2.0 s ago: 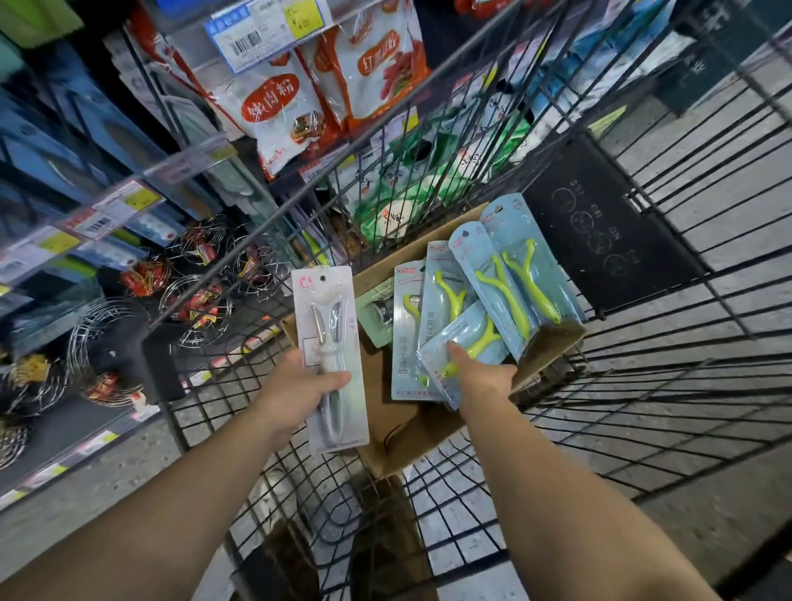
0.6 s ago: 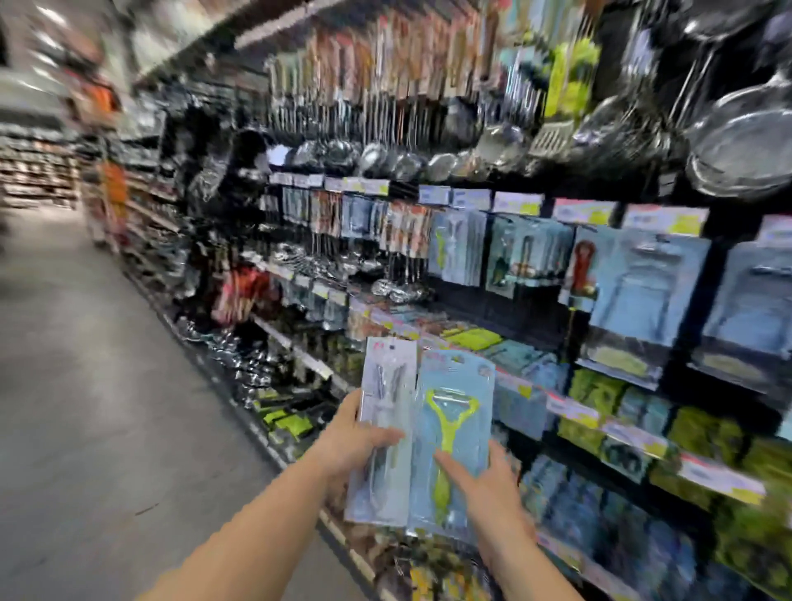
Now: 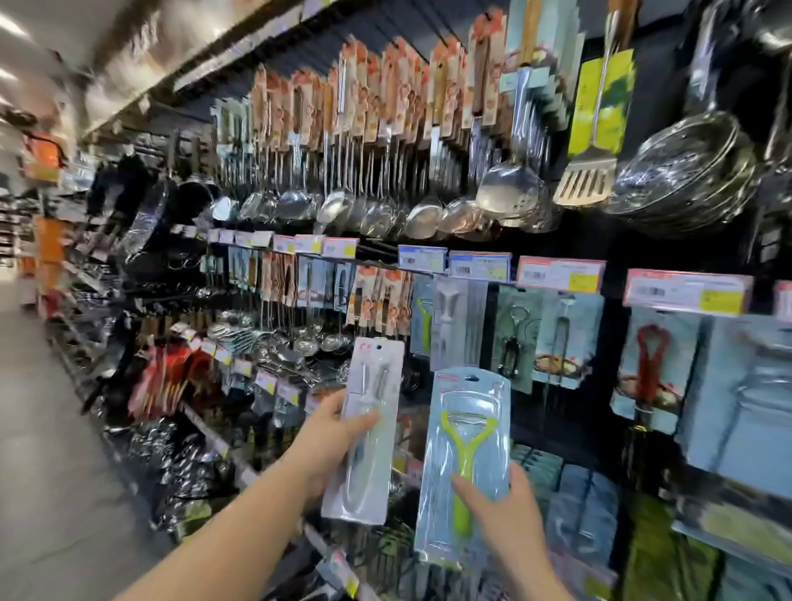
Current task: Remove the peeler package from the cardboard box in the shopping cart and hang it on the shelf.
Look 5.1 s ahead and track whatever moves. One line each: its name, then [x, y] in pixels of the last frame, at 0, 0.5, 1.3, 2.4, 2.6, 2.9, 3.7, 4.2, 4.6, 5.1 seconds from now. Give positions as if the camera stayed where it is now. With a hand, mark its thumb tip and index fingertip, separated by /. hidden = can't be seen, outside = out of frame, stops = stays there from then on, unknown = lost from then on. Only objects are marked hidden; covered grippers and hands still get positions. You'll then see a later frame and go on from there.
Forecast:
white peeler package: [365, 429] [407, 335] [412, 328] [403, 321] [407, 322] [403, 328] [399, 328] [397, 318] [391, 309] [385, 313]
green peeler on blue card: [464, 462] [458, 410] [423, 405] [414, 409] [415, 412] [421, 417] [416, 423] [423, 429] [424, 426] [421, 363]
left hand: [378, 416]/[372, 400] [412, 335]/[404, 317] [412, 323]/[415, 302] [403, 330]/[393, 301] [405, 328]/[399, 296] [409, 330]/[403, 302] [401, 310]/[415, 299] [397, 324]/[391, 294] [393, 321]/[383, 290] [386, 320]/[382, 291]
right hand: [457, 477]/[491, 453] [440, 415]/[472, 412] [411, 406]/[435, 412] [408, 411]/[429, 414] [404, 413]/[429, 414] [406, 418]/[434, 416] [406, 427]/[428, 420] [409, 433]/[438, 428] [410, 431]/[435, 425] [403, 379]/[432, 365]

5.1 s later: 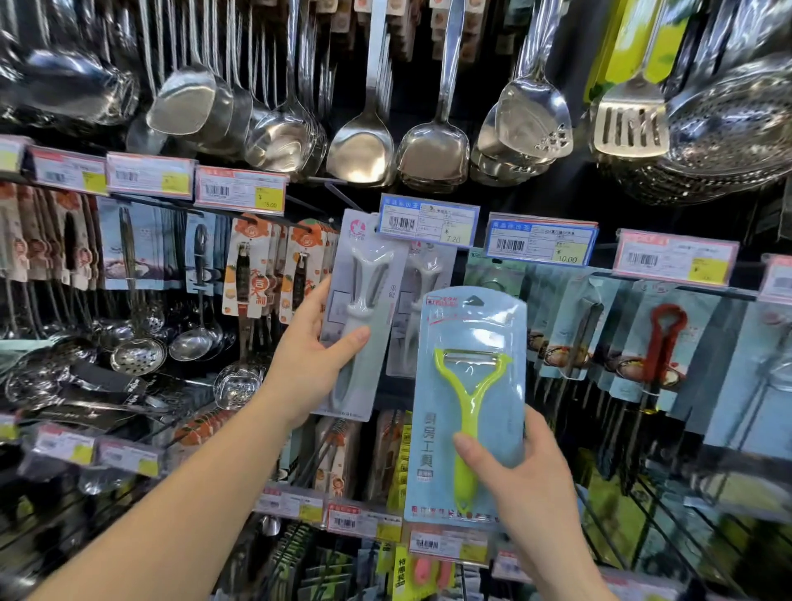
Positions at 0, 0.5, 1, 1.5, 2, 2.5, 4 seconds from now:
white peeler package: [359, 315] [370, 321] [376, 322] [403, 324] [411, 330] [423, 254] [423, 254]
green peeler on blue card: [469, 404] [491, 365] [489, 334] [492, 329] [493, 329] [434, 384] [335, 286]
left hand: [372, 330]/[337, 275] [381, 336]/[345, 277] [387, 334]/[357, 272] [421, 323]/[397, 273] [426, 315]/[424, 288] [367, 319]/[379, 325] [303, 343]/[279, 326]
right hand: [451, 441]/[481, 402] [465, 387]/[516, 361] [465, 364]/[510, 328] [466, 360]/[513, 326] [471, 362]/[513, 326] [416, 414]/[460, 369] [329, 354]/[388, 329]

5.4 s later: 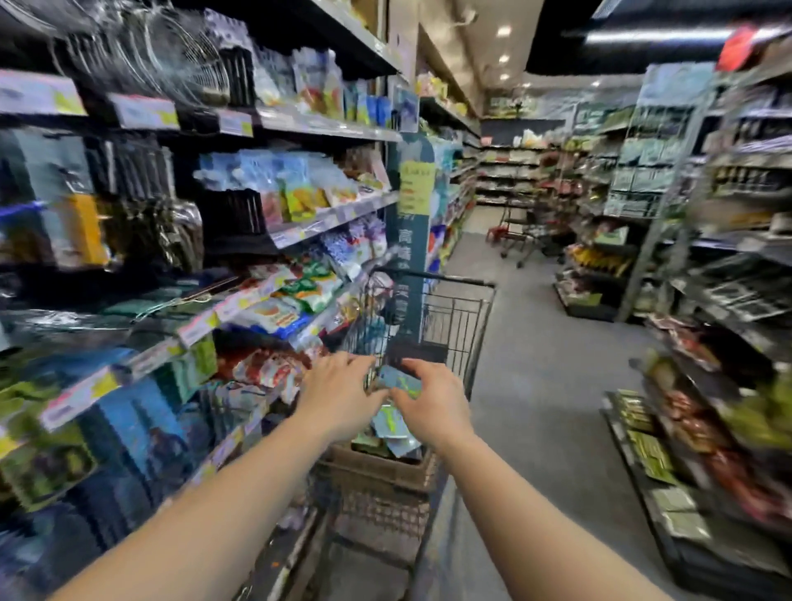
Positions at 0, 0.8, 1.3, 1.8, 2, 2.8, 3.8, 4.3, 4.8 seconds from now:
green peeler on blue card: [391, 421] [391, 421] [391, 421] [383, 418] [375, 424] [359, 412] hidden hidden hidden
green peeler on blue card: hidden [402, 384] [402, 384] [395, 395] [394, 401] [386, 381] hidden hidden hidden
left hand: [390, 385]/[373, 354] [372, 351]/[359, 346] [388, 408]/[368, 413] [390, 412]/[368, 417] [385, 419]/[368, 425] [372, 406]/[362, 417] unknown
right hand: [387, 384]/[399, 357] [408, 362]/[413, 355] [410, 388]/[411, 388] [400, 403]/[405, 396] [396, 404]/[401, 401] [379, 387]/[386, 387] unknown

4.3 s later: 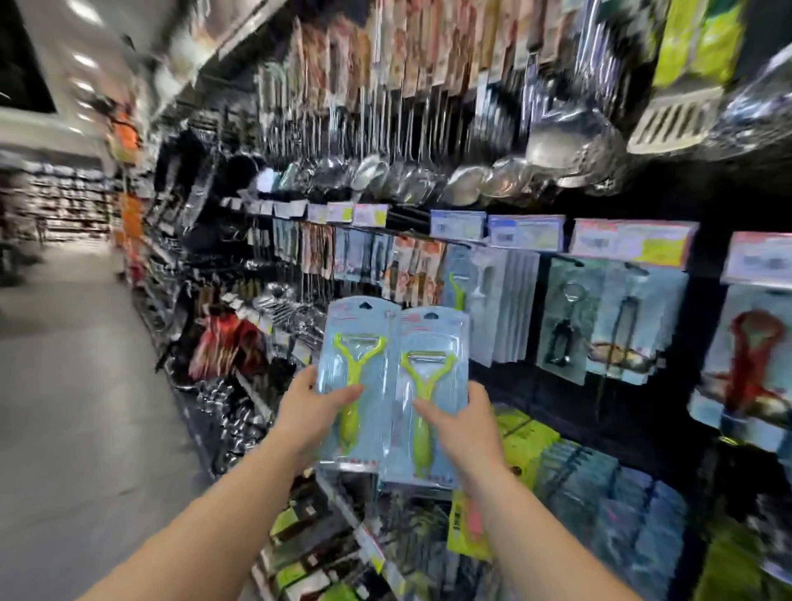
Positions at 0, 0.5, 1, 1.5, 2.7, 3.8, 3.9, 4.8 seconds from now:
green peeler on blue card: [355, 382] [354, 305] [355, 307] [402, 304] [443, 289] stops
green peeler on blue card: [426, 397] [397, 294] [395, 283] [406, 235] hidden hidden hidden hidden
left hand: [364, 387]/[347, 373] [349, 305]/[347, 299] [345, 308]/[332, 299] [374, 304]/[375, 285] [396, 322]/[385, 307] unknown
right hand: [410, 401]/[439, 389] [390, 303]/[414, 291] [388, 284]/[419, 274] [380, 313]/[394, 305] [420, 334]/[448, 331] unknown

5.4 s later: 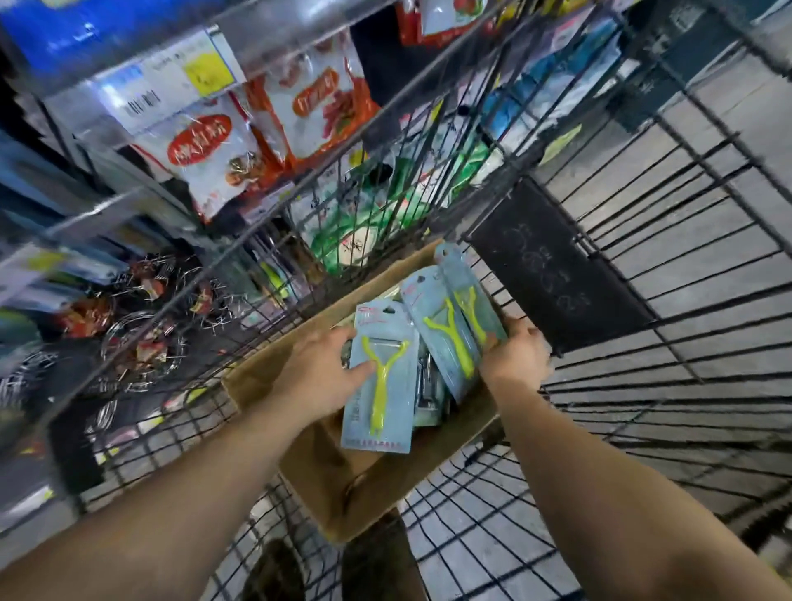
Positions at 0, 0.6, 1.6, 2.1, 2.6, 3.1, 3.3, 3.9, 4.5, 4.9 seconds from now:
green peeler on blue card: [471, 304] [388, 308] [317, 374] [186, 462] hidden hidden hidden hidden hidden hidden
green peeler on blue card: [443, 331] [443, 331] [413, 339] [301, 432] hidden hidden hidden hidden hidden hidden
left hand: [374, 360]/[351, 324] [406, 327]/[381, 314] [332, 387]/[322, 374] [213, 493]/[209, 456] unknown
right hand: [495, 335]/[512, 318] [427, 332]/[415, 335] [400, 368]/[429, 341] [281, 492]/[313, 438] unknown

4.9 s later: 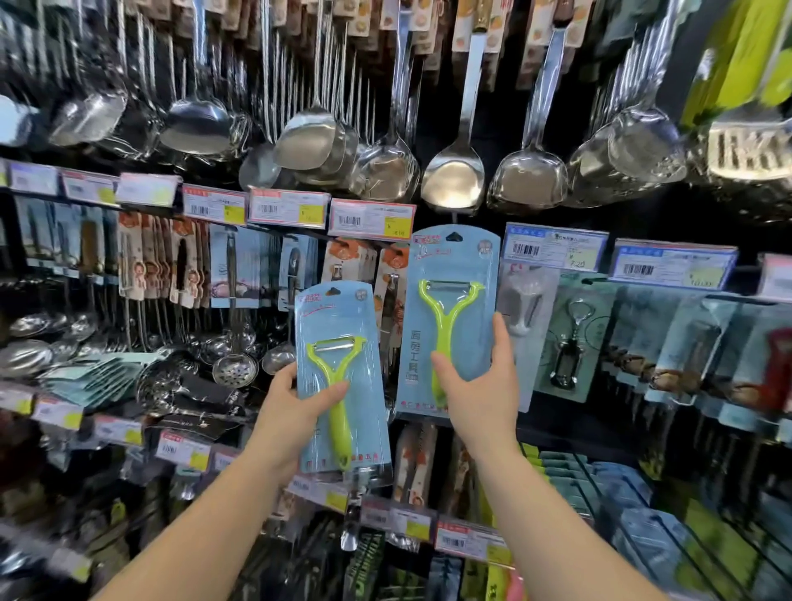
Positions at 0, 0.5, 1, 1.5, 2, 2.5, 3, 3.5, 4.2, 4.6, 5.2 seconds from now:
green peeler on blue card: [340, 377] [344, 386] [417, 342] [438, 335] [435, 323] hidden hidden hidden hidden hidden hidden
left hand: [355, 380]/[320, 355] [360, 392]/[328, 364] [421, 370]/[394, 326] [452, 346]/[397, 315] [566, 474]/[540, 423] outside unknown
right hand: [437, 352]/[496, 310] [435, 348]/[491, 320] [443, 384]/[444, 368] [469, 359]/[482, 344] [593, 470]/[607, 445] outside unknown

